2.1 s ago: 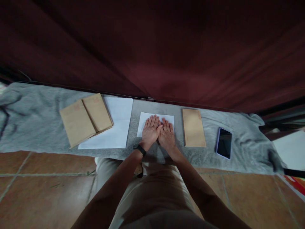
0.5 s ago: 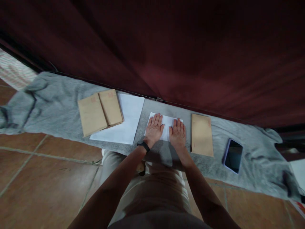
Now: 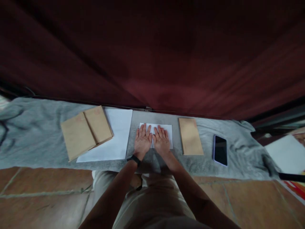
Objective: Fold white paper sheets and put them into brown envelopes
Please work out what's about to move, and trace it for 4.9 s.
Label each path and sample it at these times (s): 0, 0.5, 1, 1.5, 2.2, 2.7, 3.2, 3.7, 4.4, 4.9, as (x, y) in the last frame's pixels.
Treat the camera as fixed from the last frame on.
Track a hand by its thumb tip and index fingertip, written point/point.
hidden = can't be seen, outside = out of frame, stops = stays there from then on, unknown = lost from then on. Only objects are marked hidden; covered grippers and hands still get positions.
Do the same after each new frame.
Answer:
left hand: (150, 135)/(150, 126) (152, 135)/(150, 126) (153, 135)/(150, 126) (149, 135)/(144, 126) (155, 134)/(154, 125) (153, 134)/(153, 126) (148, 135)/(145, 126) (158, 149)/(158, 139) (156, 153)/(157, 142) (149, 154)/(145, 141)
right hand: (154, 136)/(155, 129) (160, 139)/(164, 131) (156, 135)/(159, 128) (159, 138)/(163, 130) (161, 138)/(164, 130) (158, 135)/(159, 127) (161, 136)/(165, 127) (161, 136)/(165, 127) (162, 149)/(166, 138) (165, 151)/(170, 140)

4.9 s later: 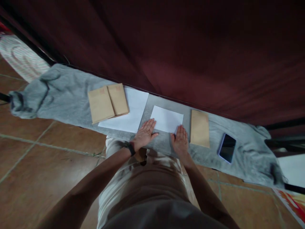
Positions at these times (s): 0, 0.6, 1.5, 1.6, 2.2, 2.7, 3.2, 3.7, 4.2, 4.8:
folded white paper sheet: (166, 120) (167, 120) (167, 114) (164, 124) (161, 128) stops
left hand: (157, 134)/(156, 122) (154, 121)/(153, 116) (162, 130)/(166, 130) (159, 139)/(165, 138) (151, 145)/(160, 141) (152, 145)/(161, 141) (165, 140)/(165, 129) (160, 142)/(156, 128) (153, 146)/(154, 133) (151, 141)/(157, 139)
right hand: (172, 135)/(179, 127) (168, 135)/(173, 125) (186, 128)/(188, 121) (184, 130)/(184, 122) (157, 131)/(152, 125) (162, 119)/(161, 111) (162, 138)/(160, 127) (164, 139)/(165, 129) (169, 147)/(169, 136) (169, 149)/(167, 139)

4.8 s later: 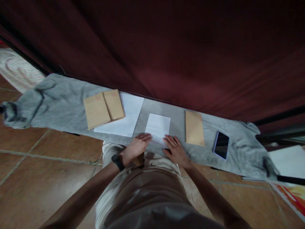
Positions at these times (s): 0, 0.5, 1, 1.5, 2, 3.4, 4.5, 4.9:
folded white paper sheet: (157, 130) (159, 133) (158, 137) (161, 134) (162, 128) (162, 126) stops
left hand: (147, 144)/(153, 141) (147, 140)/(149, 138) (144, 142)/(151, 141) (146, 144)/(155, 141) (152, 130)/(152, 132) (152, 125)/(151, 127) (153, 123)/(151, 124) (153, 123)/(152, 123)
right hand: (165, 150)/(163, 140) (168, 145)/(164, 144) (170, 146)/(163, 144) (174, 149)/(165, 143) (171, 136)/(170, 138) (170, 129)/(172, 131) (162, 127)/(164, 121) (162, 129)/(165, 121)

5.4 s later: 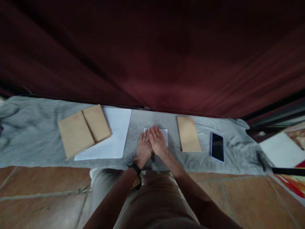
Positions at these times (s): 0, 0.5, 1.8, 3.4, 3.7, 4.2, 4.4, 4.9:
left hand: (152, 143)/(154, 133) (153, 141)/(152, 132) (153, 140)/(153, 131) (147, 140)/(145, 134) unknown
right hand: (151, 136)/(151, 130) (156, 138)/(158, 130) (156, 140)/(157, 132) (157, 148)/(161, 137) (160, 142)/(159, 135) (163, 141)/(158, 139) (167, 142)/(165, 141) (166, 141)/(166, 139)

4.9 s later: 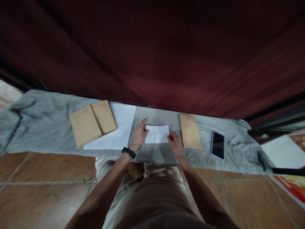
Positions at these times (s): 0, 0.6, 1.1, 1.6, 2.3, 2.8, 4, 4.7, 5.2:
folded white paper sheet: (157, 134) (157, 135) (157, 134) (157, 134) (157, 135) (156, 134) (157, 135) (164, 128) (155, 137)
left hand: (147, 131)/(146, 120) (146, 130)/(148, 121) (158, 138)/(155, 130) (154, 139)/(155, 130) (152, 137)/(148, 129) (158, 139)/(158, 130) (153, 138)/(147, 128) (160, 134)/(157, 126) (147, 135)/(148, 132)
right hand: (168, 137)/(167, 135) (156, 138)/(157, 131) (160, 140)/(159, 131) (156, 137)/(157, 129) (161, 140)/(165, 131) (162, 136)/(162, 130) (167, 136)/(168, 130) (171, 131)/(168, 127) (161, 140)/(156, 137)

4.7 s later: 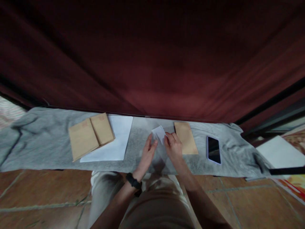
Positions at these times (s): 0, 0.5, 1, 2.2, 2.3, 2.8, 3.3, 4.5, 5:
folded white paper sheet: (159, 135) (151, 145) stops
left hand: (155, 142)/(152, 135) (144, 144)/(145, 141) (144, 142)/(143, 134) (148, 147)/(145, 138) (147, 147)/(144, 138) (153, 157)/(152, 146) (153, 163)/(152, 149) (150, 148)/(148, 139) (147, 146)/(145, 137)
right hand: (165, 138)/(163, 135) (157, 148)/(152, 145) (153, 147)/(154, 139) (154, 146)/(158, 138) (155, 147)/(158, 138) (156, 147)/(159, 138) (153, 152)/(153, 142) (156, 156)/(158, 145) (153, 145)/(156, 136)

